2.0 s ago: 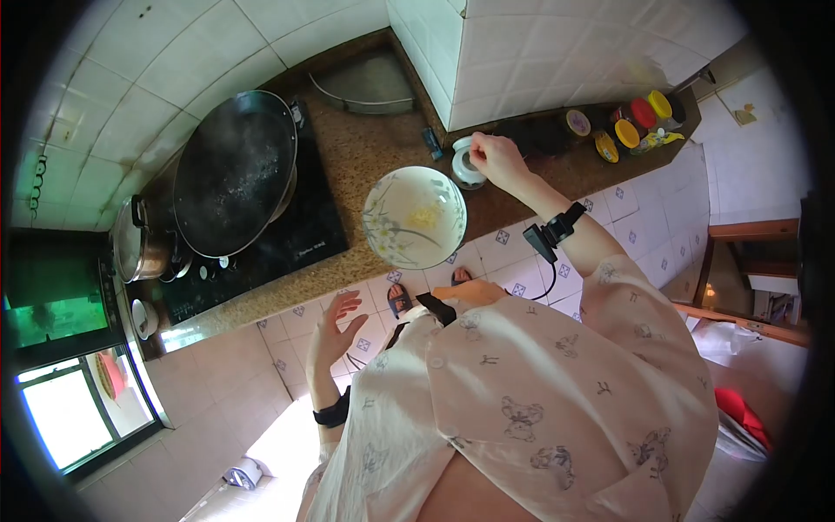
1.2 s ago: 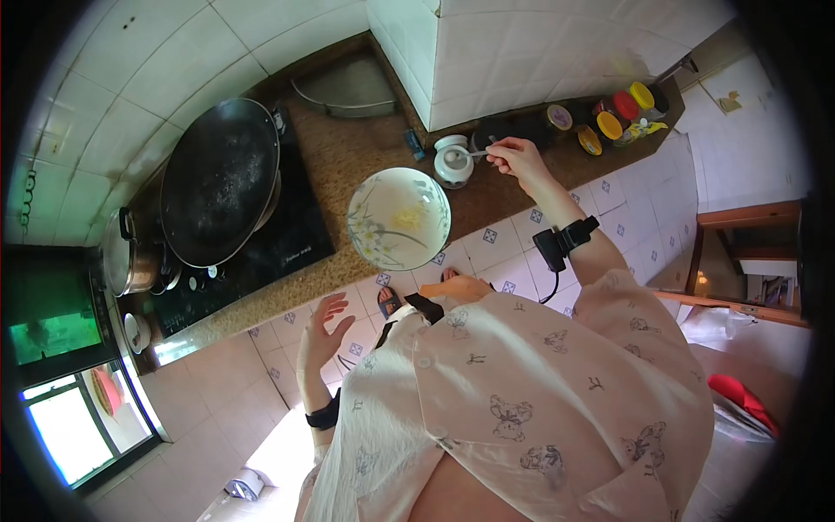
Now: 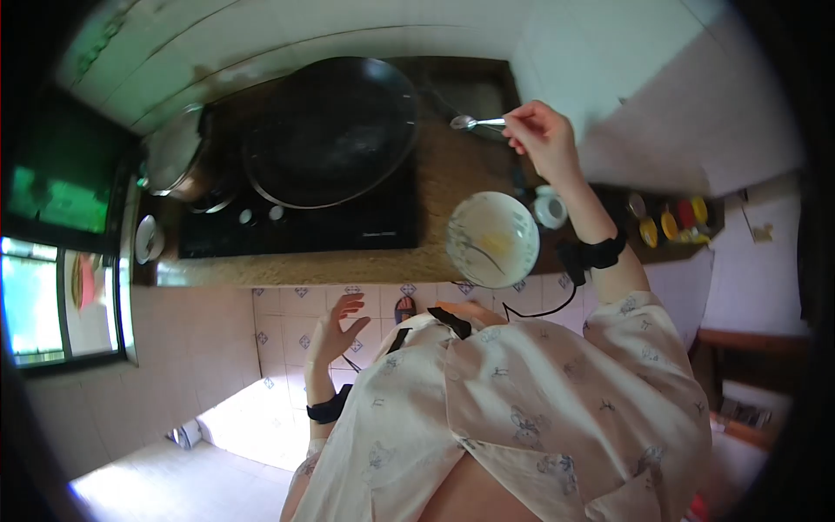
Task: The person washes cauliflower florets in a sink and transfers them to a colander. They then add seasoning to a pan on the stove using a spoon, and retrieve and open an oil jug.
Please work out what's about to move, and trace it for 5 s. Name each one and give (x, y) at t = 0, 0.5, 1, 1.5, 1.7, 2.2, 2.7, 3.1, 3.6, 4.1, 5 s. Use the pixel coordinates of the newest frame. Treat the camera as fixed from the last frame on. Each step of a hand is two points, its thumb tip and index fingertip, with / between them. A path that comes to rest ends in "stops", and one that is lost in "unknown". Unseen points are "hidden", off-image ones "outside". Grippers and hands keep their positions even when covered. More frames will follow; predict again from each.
small metal spoon: (480, 123) (562, 207) (566, 207) (579, 198) (531, 172) (448, 107) (574, 210) hidden hidden hidden hidden
left hand: (369, 318)/(361, 293) (421, 309)/(417, 284) (429, 317)/(424, 291) (417, 313)/(413, 288) (396, 318)/(389, 292) (351, 335)/(340, 311) (391, 319)/(393, 293) (502, 341)/(507, 320) (659, 340)/(660, 331) (732, 310)/(729, 307) (742, 178)/(741, 179)
right hand: (508, 117)/(512, 120) (568, 206)/(573, 206) (578, 203)/(579, 205) (604, 197)/(603, 201) (565, 162)/(563, 167) (479, 100)/(480, 105) (582, 215)/(584, 219) (611, 276)/(610, 280) (658, 389)/(654, 393) (711, 366)/(709, 368) (734, 176)/(732, 177)

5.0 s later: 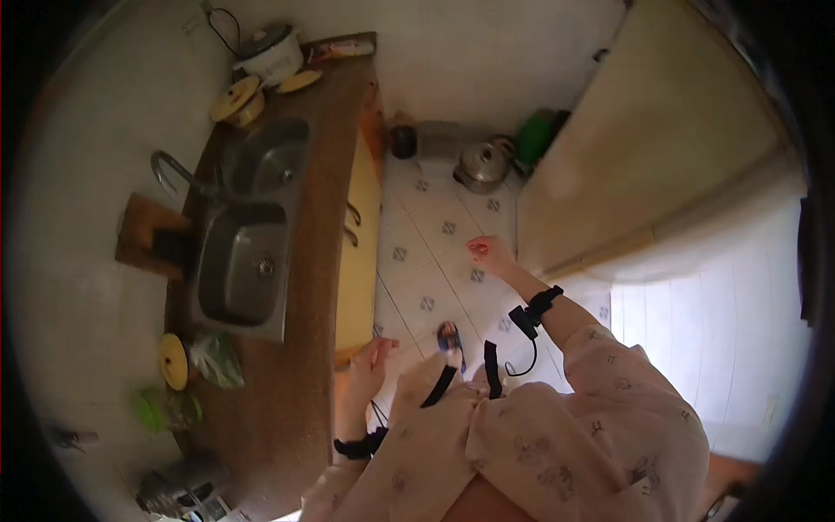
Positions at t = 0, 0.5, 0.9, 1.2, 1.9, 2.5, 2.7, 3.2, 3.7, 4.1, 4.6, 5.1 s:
white floral bowl: (155, 500) (155, 500) (155, 500) (155, 500) (155, 500) (155, 500) (155, 500) (155, 500) (155, 500) (155, 500) (154, 499) (143, 477)
large oil jug with yellow handle: (402, 140) (402, 140) (405, 137) (402, 134) (388, 264) outside outside outside outside outside outside (141, 516)
yellow oil jug cap: hidden (400, 98) (399, 112) (395, 112) (360, 267) outside outside outside outside outside outside outside
left hand: (387, 344)/(391, 345) (380, 226)/(378, 229) (394, 174)/(395, 175) (392, 175)/(393, 176) (422, 452)/(417, 454) outside outside outside outside outside outside outside
right hand: (467, 257)/(472, 255) (415, 125)/(411, 113) (407, 129)/(405, 122) (402, 121)/(400, 119) (371, 254)/(367, 254) outside outside outside outside outside (159, 509)/(164, 507) (148, 489)/(151, 486)

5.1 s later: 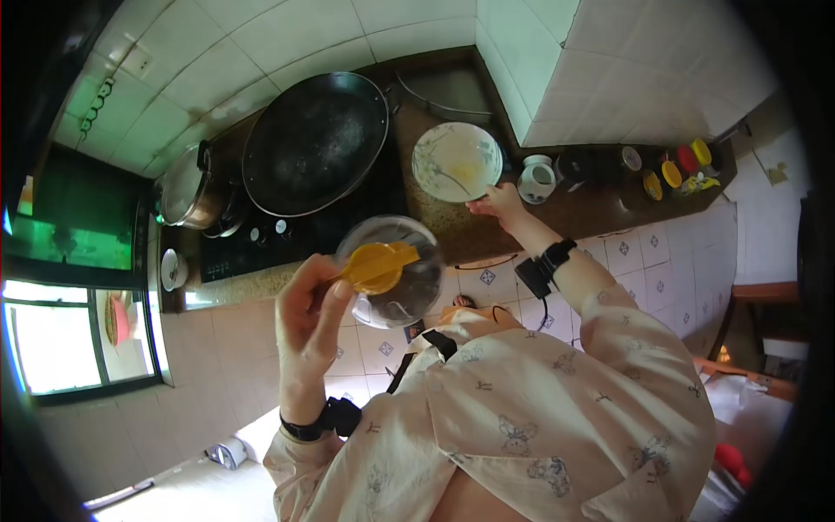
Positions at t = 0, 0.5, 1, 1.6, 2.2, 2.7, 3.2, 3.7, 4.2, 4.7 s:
white floral bowl: (457, 162) (455, 139) stops
large oil jug with yellow handle: (389, 271) (445, 247) (460, 232) (460, 230) (457, 220) (457, 220) (428, 244) (316, 300) (207, 343) (245, 294)
yellow oil jug cap: (373, 268) (440, 216) (461, 186) (459, 185) (547, 176) (544, 224) stops
left hand: (350, 277)/(344, 285) (409, 198)/(409, 200) (426, 204)/(422, 206) (429, 225)/(419, 210) (387, 231)/(383, 199) (309, 292)/(306, 282) (301, 358)/(295, 336) (264, 365)/(278, 358) unknown
right hand: (483, 182)/(477, 183) (476, 177)/(455, 157) (470, 203)/(453, 172) (463, 214)/(448, 179) (547, 194)/(548, 170) (538, 227)/(552, 212) (412, 242)/(411, 217) (250, 233)/(273, 228) (105, 331)/(113, 319) (221, 310)/(208, 275)

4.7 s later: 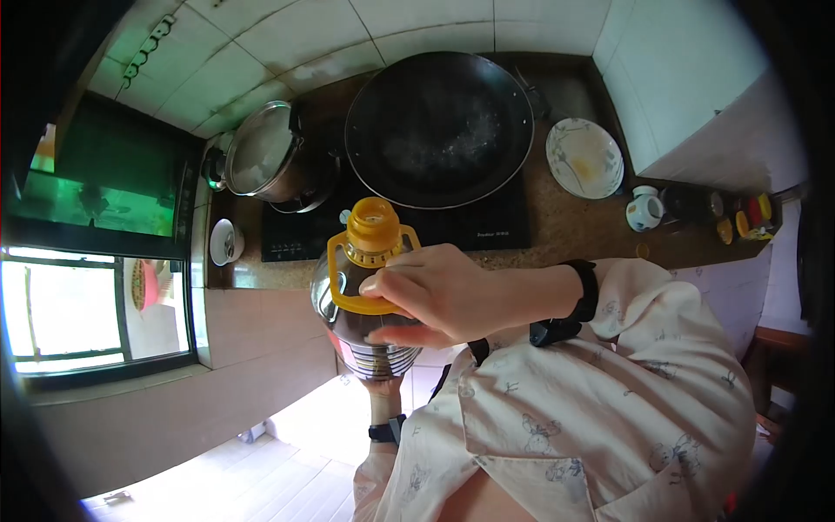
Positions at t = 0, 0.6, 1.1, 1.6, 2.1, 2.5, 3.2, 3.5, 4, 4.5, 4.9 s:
large oil jug with yellow handle: (369, 299) (368, 280) (365, 270) (359, 264) (356, 261) (338, 284) (338, 284) (348, 281) (381, 289) (558, 317) (597, 260)
right hand: (383, 335)/(377, 293) (419, 268)/(406, 194) (422, 251)/(409, 177) (418, 241)/(406, 166) (417, 234)/(407, 158) (418, 232)/(408, 157) (414, 231)/(406, 156) (409, 236)/(394, 166) (403, 261)/(420, 231) (610, 313)/(632, 296) (662, 261)/(675, 249)

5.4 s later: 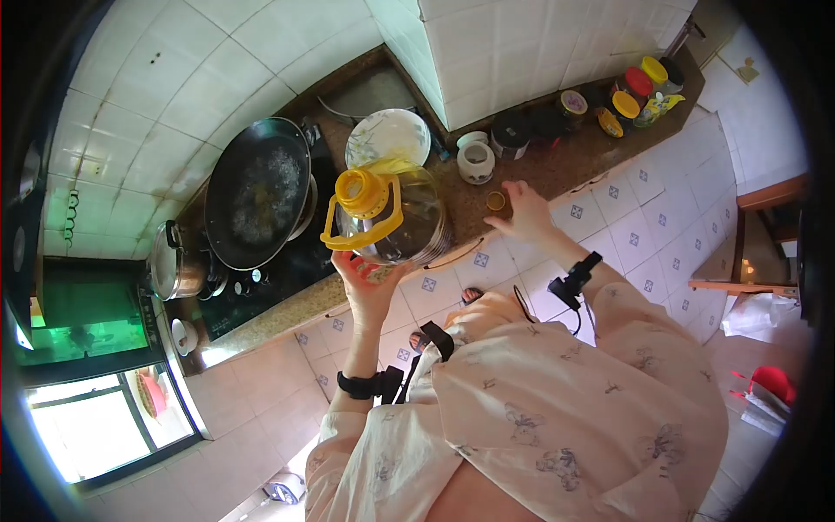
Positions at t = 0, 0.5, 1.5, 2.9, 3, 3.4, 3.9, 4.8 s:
large oil jug with yellow handle: (394, 218) (393, 218) (393, 219) (383, 237) (384, 237) (347, 294) (462, 314) (738, 236)
yellow oil jug cap: (496, 201) (464, 161) (345, 191) (345, 186) (344, 186) (340, 205) (577, 259) (744, 239)
left hand: (407, 262)/(351, 236) (408, 263)/(344, 234) (406, 261)/(340, 231) (407, 261)/(336, 233) (405, 262)/(336, 234) (339, 334)/(321, 317) (369, 366)/(360, 350) (705, 165)/(703, 157)
right hand: (493, 210)/(504, 184) (455, 178)/(448, 157) (362, 188)/(323, 202) (327, 212)/(350, 172) (327, 205)/(356, 167) (347, 272)/(353, 248) (579, 266)/(587, 260) (747, 235)/(747, 242)

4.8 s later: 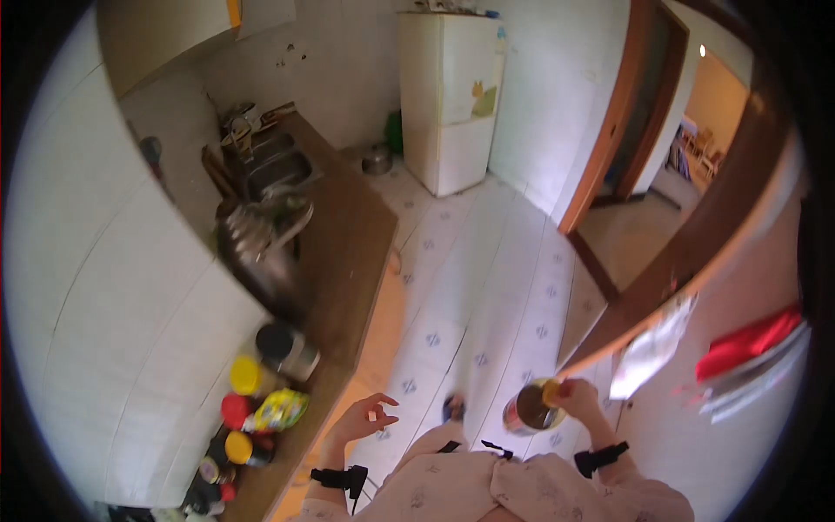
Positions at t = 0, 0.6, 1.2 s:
large oil jug with yellow handle: (534, 407) (494, 200) (382, 148)
yellow oil jug cap: (552, 391) (496, 192) (386, 143)
left hand: (394, 423)/(392, 406) (401, 185)/(398, 179) (338, 142)/(331, 140)
right hand: (549, 395)/(560, 392) (495, 190)/(500, 190) (385, 144)/(386, 146)

